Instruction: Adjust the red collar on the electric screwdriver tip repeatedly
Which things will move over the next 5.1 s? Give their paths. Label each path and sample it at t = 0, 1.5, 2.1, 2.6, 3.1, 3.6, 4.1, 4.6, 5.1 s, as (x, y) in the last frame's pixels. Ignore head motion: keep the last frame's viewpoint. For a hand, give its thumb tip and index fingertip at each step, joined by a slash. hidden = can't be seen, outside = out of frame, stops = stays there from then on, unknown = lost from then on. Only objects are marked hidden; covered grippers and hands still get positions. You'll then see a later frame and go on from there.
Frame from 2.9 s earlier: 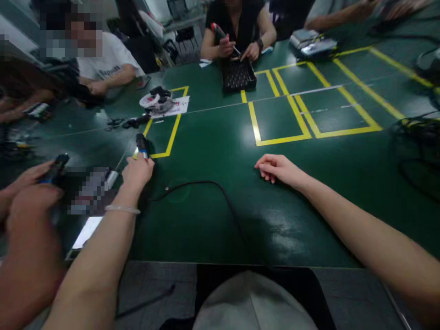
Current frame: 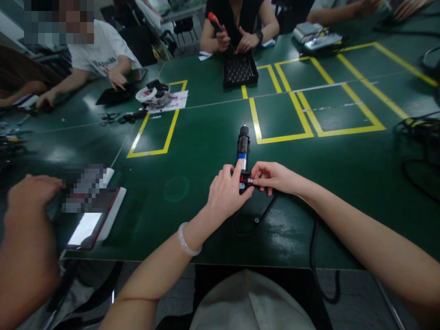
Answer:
black and blue corded electric screwdriver: (242, 159) (175, 160) (128, 153) (129, 153) (131, 152) (195, 158) (240, 158) stops
left hand: (250, 187)/(242, 161) (181, 178)/(171, 160) (142, 164)/(126, 159) (147, 164)/(125, 158) (143, 161)/(131, 158) (205, 172)/(195, 161) (253, 184)/(242, 160) (249, 188)/(242, 159) (249, 187)/(241, 161)
right hand: (251, 185)/(253, 179) (261, 167)/(261, 168) (259, 168)/(260, 169) (259, 168)/(260, 169) (258, 169)/(260, 169) (257, 165)/(261, 171) (250, 178)/(250, 178) (251, 175)/(254, 175) (250, 180)/(251, 175)

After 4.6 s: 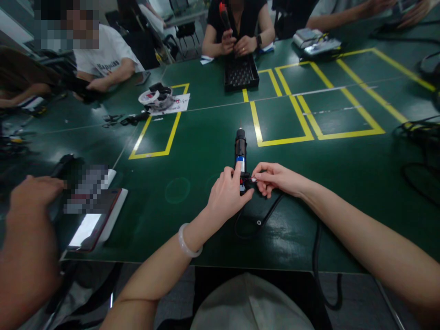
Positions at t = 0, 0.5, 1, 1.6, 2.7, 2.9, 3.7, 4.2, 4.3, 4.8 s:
black and blue corded electric screwdriver: (240, 160) (240, 160) (240, 160) (241, 160) (140, 154) (133, 152) (153, 154) (232, 157) (238, 156) (245, 158)
left hand: (250, 190)/(243, 161) (249, 189)/(242, 163) (250, 189)/(242, 163) (252, 188)/(243, 163) (149, 166)/(136, 159) (143, 164)/(129, 159) (166, 169)/(151, 160) (240, 176)/(232, 159) (245, 176)/(237, 159) (254, 179)/(245, 161)
right hand: (252, 177)/(255, 178) (251, 183)/(252, 177) (249, 185)/(252, 181) (257, 187)/(251, 179) (259, 171)/(258, 170) (260, 171)/(259, 170) (258, 172)/(258, 172) (261, 167)/(258, 168) (261, 168)/(257, 167) (254, 178)/(250, 175)

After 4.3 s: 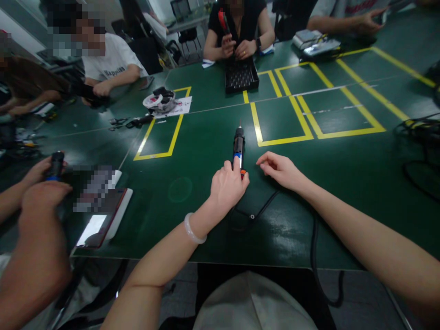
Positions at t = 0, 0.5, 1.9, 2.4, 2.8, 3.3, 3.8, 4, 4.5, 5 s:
black and blue corded electric screwdriver: (238, 156) (245, 157) (245, 157) (245, 156) (216, 160) (153, 155) (137, 152) (137, 151) (176, 156) (241, 157)
left hand: (245, 175)/(238, 158) (253, 177)/(245, 160) (255, 184)/(247, 159) (253, 181)/(245, 158) (219, 183)/(211, 161) (161, 167)/(147, 161) (148, 162)/(130, 159) (150, 162)/(131, 159) (184, 168)/(173, 164) (248, 177)/(240, 164)
right hand: (260, 167)/(256, 166) (254, 177)/(250, 174) (253, 181)/(258, 176) (254, 175)/(257, 174) (258, 168)/(259, 169) (257, 170)/(258, 171) (257, 171)/(258, 172) (258, 170)/(258, 172) (259, 168)/(258, 169) (254, 177)/(245, 174)

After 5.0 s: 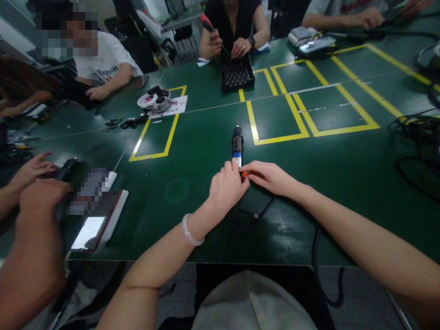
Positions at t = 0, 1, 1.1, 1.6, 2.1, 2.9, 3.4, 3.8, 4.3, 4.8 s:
black and blue corded electric screwdriver: (237, 157) (240, 156) (240, 156) (241, 156) (242, 156) (221, 158) (155, 157) (134, 152) (132, 151) (162, 156)
left hand: (244, 176)/(236, 163) (248, 182)/(238, 160) (249, 183)/(238, 160) (250, 183)/(239, 160) (252, 183)/(240, 160) (223, 180)/(217, 159) (162, 170)/(150, 162) (143, 164)/(130, 159) (147, 163)/(127, 158) (170, 167)/(161, 163)
right hand: (250, 176)/(241, 174) (251, 174)/(251, 170) (250, 175)/(251, 171) (248, 181)/(251, 176) (249, 180)/(251, 175) (261, 162)/(260, 159) (259, 163)/(257, 162) stops

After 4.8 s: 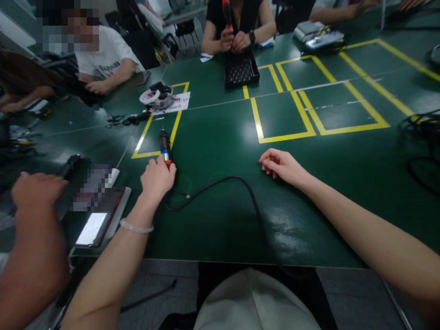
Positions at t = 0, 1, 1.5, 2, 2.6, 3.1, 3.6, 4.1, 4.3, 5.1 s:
black and blue corded electric screwdriver: (165, 153) (245, 154) (245, 154) (245, 154) (245, 153) (243, 154) (183, 154) (139, 148) (139, 147) (163, 151)
left hand: (174, 164)/(164, 160) (254, 181)/(244, 157) (252, 181)/(244, 156) (254, 182)/(244, 157) (256, 181)/(244, 157) (246, 178)/(239, 156) (189, 171)/(178, 157) (151, 159)/(137, 155) (151, 158)/(136, 154) (171, 162)/(161, 158)
right hand: (262, 163)/(261, 163) (253, 174)/(255, 174) (253, 172)/(256, 171) (251, 180)/(252, 172) (251, 178)/(256, 175) (258, 169)/(255, 166) stops

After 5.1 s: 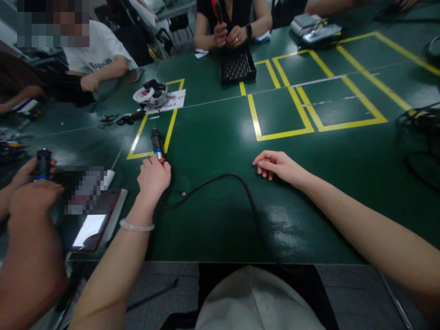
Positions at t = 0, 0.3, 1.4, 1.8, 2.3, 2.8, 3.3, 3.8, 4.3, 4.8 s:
black and blue corded electric screwdriver: (158, 151) (211, 153) (243, 153) (243, 153) (243, 154) (243, 153) (244, 153) (195, 155) (140, 151) (133, 150)
left hand: (167, 162)/(157, 159) (216, 170)/(208, 156) (251, 184)/(242, 156) (251, 183)/(242, 157) (253, 183)/(242, 157) (254, 183)/(242, 157) (250, 180)/(241, 155) (202, 175)/(191, 156) (150, 164)/(135, 157) (148, 162)/(129, 155)
right hand: (256, 165)/(255, 166) (257, 161)/(255, 164) (252, 171)/(256, 172) (252, 175)/(252, 171) (252, 181)/(253, 175) (250, 180)/(254, 175) (252, 174)/(252, 168) (260, 160)/(260, 159) (259, 161)/(259, 161) (259, 162)/(259, 163)

